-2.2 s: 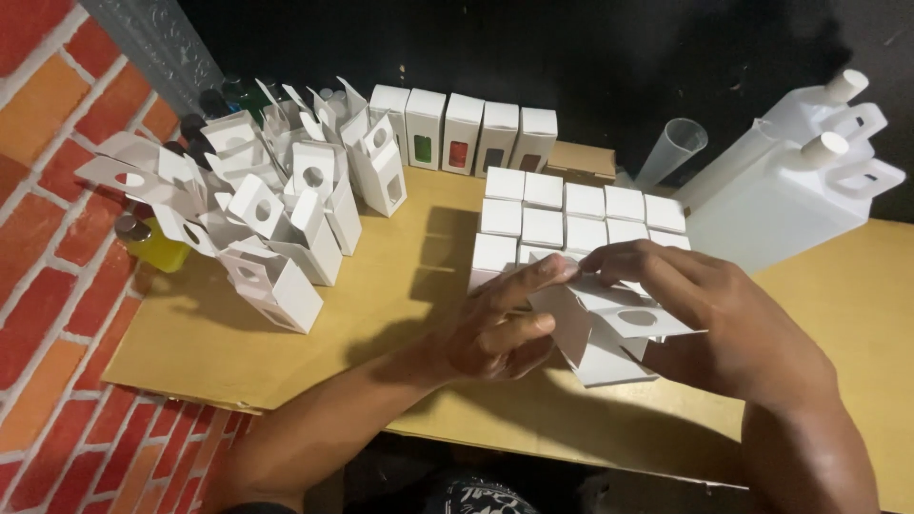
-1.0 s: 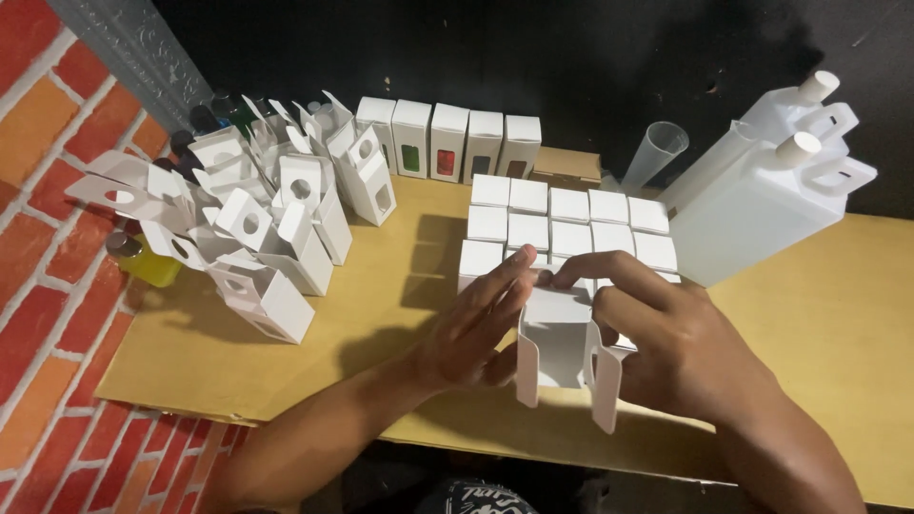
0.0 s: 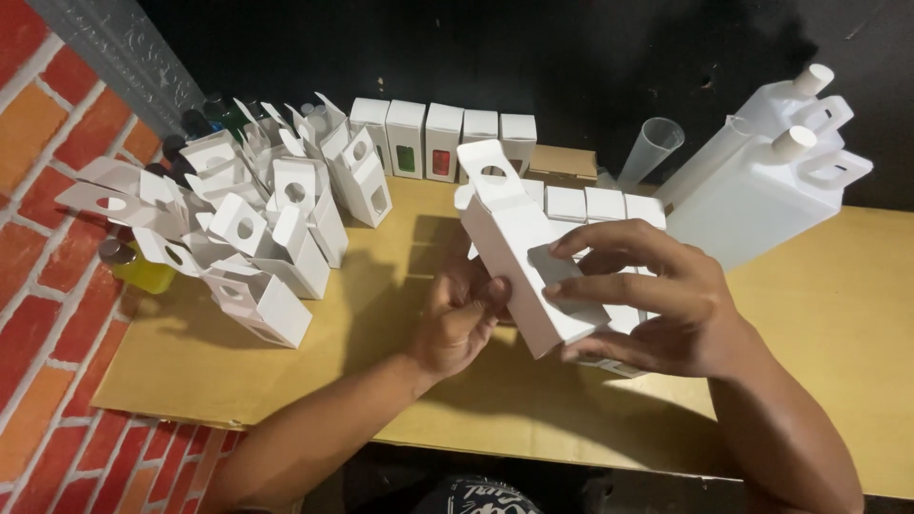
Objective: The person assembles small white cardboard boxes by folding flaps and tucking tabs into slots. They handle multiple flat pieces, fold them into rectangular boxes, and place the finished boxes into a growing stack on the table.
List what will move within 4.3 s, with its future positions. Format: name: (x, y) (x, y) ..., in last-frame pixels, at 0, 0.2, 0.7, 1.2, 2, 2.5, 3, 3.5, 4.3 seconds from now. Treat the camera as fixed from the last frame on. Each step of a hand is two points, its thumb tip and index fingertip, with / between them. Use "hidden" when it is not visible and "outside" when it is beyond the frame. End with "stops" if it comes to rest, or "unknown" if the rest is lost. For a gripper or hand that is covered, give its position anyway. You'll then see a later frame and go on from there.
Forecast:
white cardboard window box: (531, 268) (533, 270) (547, 271) (569, 278) (554, 317) (539, 308) (546, 300) stops
left hand: (502, 286)/(516, 253) (500, 278)/(503, 218) (502, 287)/(527, 230) (525, 318)/(510, 237) (514, 336)/(511, 325) (500, 351)/(518, 319) (526, 336)/(528, 320) (534, 319)/(543, 328) (535, 334)/(535, 318)
right hand: (568, 359)/(555, 286) (571, 375)/(560, 281) (613, 311)/(655, 130) (583, 321)/(639, 187) (592, 351)/(634, 357) (562, 364)/(594, 371) (569, 349)/(601, 360) (576, 345)/(611, 341) (591, 347)/(591, 320)

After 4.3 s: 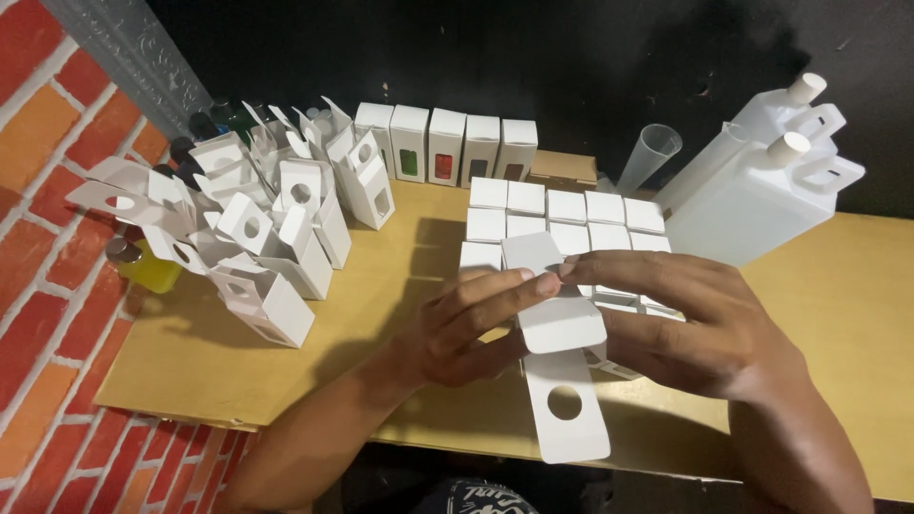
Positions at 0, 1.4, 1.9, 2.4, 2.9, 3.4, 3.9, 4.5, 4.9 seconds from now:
white cardboard window box: (550, 303) (522, 309) (572, 299) (651, 295) (585, 278) (561, 262) (554, 266) (566, 262) (572, 277)
left hand: (536, 332)/(537, 315) (491, 311)/(477, 213) (508, 346)/(505, 218) (521, 298)/(529, 322) (534, 362)/(503, 306) (535, 373)/(521, 274) (518, 363)/(498, 266) (490, 280)/(517, 246) (503, 295)/(542, 261)
right hand: (591, 343)/(592, 316) (564, 385)/(558, 292) (594, 342)/(582, 300) (692, 322)/(686, 261) (610, 299)/(627, 280) (543, 321)/(552, 313) (547, 328)/(536, 324) (599, 278)/(672, 228) (607, 298)/(695, 203)

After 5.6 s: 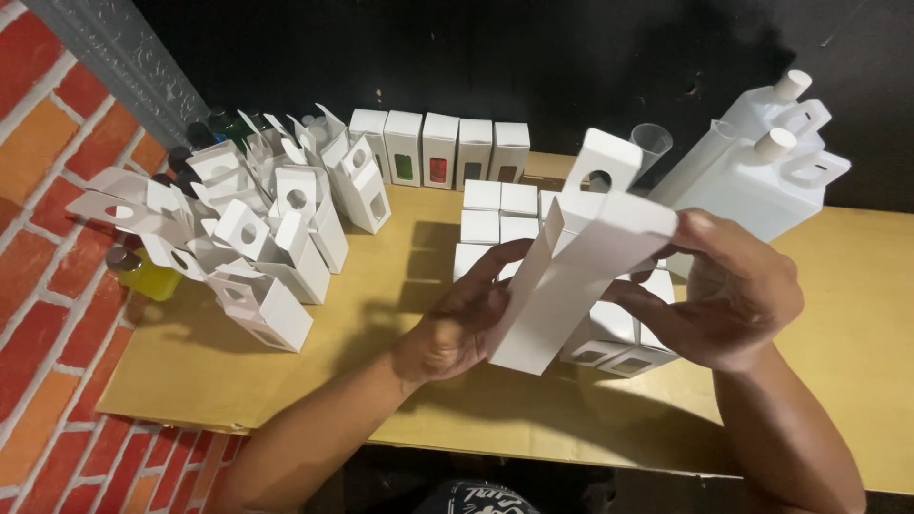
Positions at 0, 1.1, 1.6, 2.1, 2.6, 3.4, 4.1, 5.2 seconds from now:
white cardboard window box: (571, 271) (576, 276) (586, 257) (625, 311) (622, 308) (574, 264) (578, 282) (573, 314)
left hand: (470, 319)/(536, 247) (514, 307)/(521, 252) (480, 300)/(520, 309) (497, 334)/(557, 287) (523, 382)/(567, 304) (526, 348)/(546, 260) (544, 363)/(551, 257) (536, 328)/(532, 271)
right hand: (607, 283)/(709, 220) (640, 319)/(661, 313) (662, 255)/(686, 252) (675, 260)/(676, 241) (645, 239)/(648, 248) (615, 308)/(649, 216) (638, 294)/(674, 181) (619, 390)/(621, 391)

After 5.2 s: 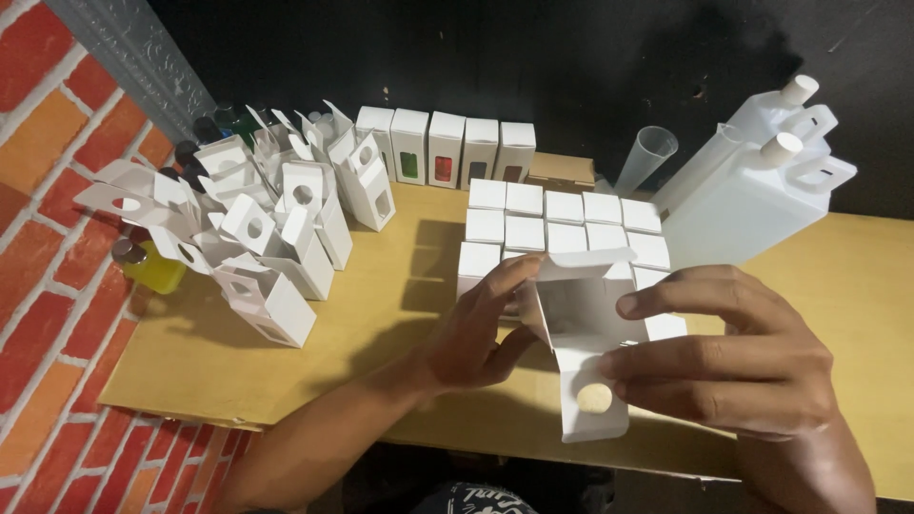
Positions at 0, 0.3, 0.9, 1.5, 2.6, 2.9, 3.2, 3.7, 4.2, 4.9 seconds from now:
white cardboard window box: (578, 314) (573, 317) (569, 308) (560, 277) (565, 278) (562, 279) (572, 273) (578, 250) (557, 208) (554, 253)
left hand: (540, 328)/(537, 270) (532, 313)/(549, 270) (533, 306)/(531, 252) (518, 332)/(481, 292) (526, 344)/(546, 391) (537, 340)/(549, 358) (541, 350)/(540, 363) (541, 283)/(543, 302) (518, 293)/(478, 244) (538, 333)/(513, 275)
right hand: (624, 390)/(626, 391) (602, 415)/(664, 421) (611, 385)/(629, 392) (629, 311)/(642, 262) (609, 250)/(610, 230) (605, 250)/(605, 229) (612, 243)/(612, 222) (647, 220)/(673, 192) (653, 234)/(708, 215) (594, 288)/(604, 221)

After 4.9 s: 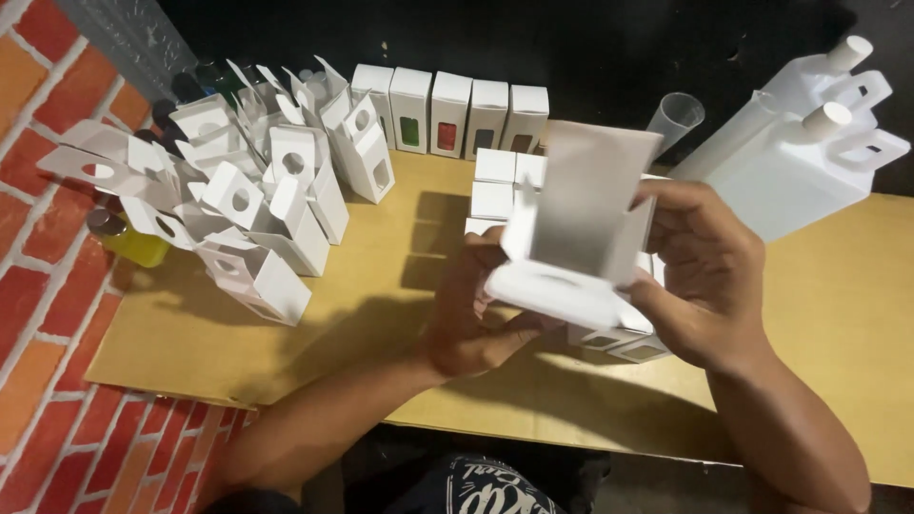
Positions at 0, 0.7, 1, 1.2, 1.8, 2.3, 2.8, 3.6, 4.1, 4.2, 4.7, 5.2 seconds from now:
white cardboard window box: (571, 236) (582, 233) (572, 242) (565, 246) (584, 249) (586, 288) (593, 295) (594, 302) (578, 294) (573, 291) (580, 282) (576, 282)
left hand: (550, 322)/(525, 258) (569, 319)/(532, 270) (559, 318)/(513, 246) (549, 299)/(507, 255) (547, 286)/(532, 253) (545, 298)/(552, 310) (552, 330)/(555, 320) (542, 343)/(538, 311) (532, 314)/(526, 331) (544, 320)/(517, 321) (549, 322)/(511, 306) (533, 317)/(515, 292)
right hand: (616, 276)/(630, 202) (594, 273)/(663, 131) (583, 288)/(654, 161) (576, 301)/(613, 195) (662, 270)/(672, 266) (659, 256)/(672, 254) (668, 291)/(672, 297) (624, 281)/(633, 293) (604, 314)/(613, 274) (591, 358)/(611, 265) (563, 358)/(578, 264) (601, 346)/(645, 265)

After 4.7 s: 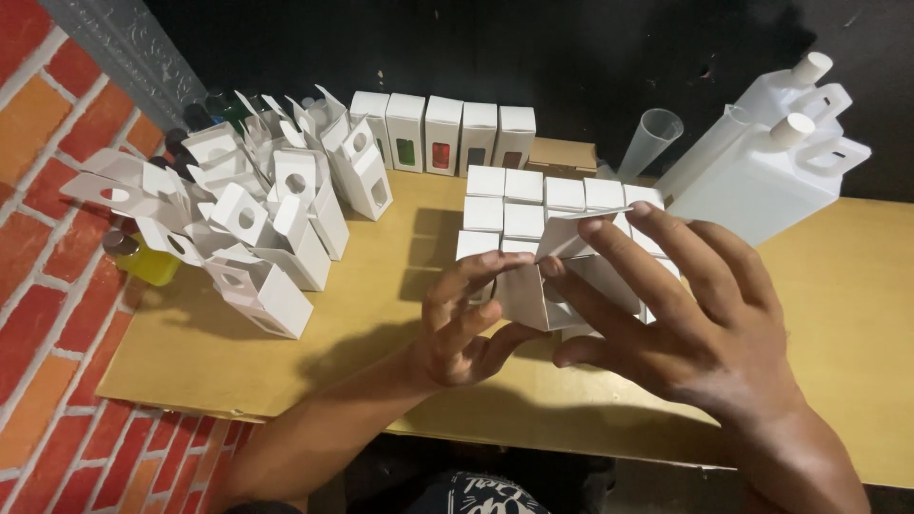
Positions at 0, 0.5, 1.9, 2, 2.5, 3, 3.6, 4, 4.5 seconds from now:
left hand: (535, 324)/(494, 306) (521, 320)/(501, 295) (526, 302)/(537, 291) (526, 299)/(541, 299) (539, 301)/(551, 304) (540, 320)/(516, 297) (553, 312)/(519, 280) (556, 317)/(532, 281) (559, 320)/(542, 278)
right hand: (546, 355)/(556, 265) (581, 342)/(616, 264) (567, 331)/(579, 297) (567, 331)/(577, 298) (640, 319)/(662, 262) (585, 307)/(588, 284) (586, 302)/(578, 282) (584, 296)/(584, 279) (583, 291)/(586, 268)

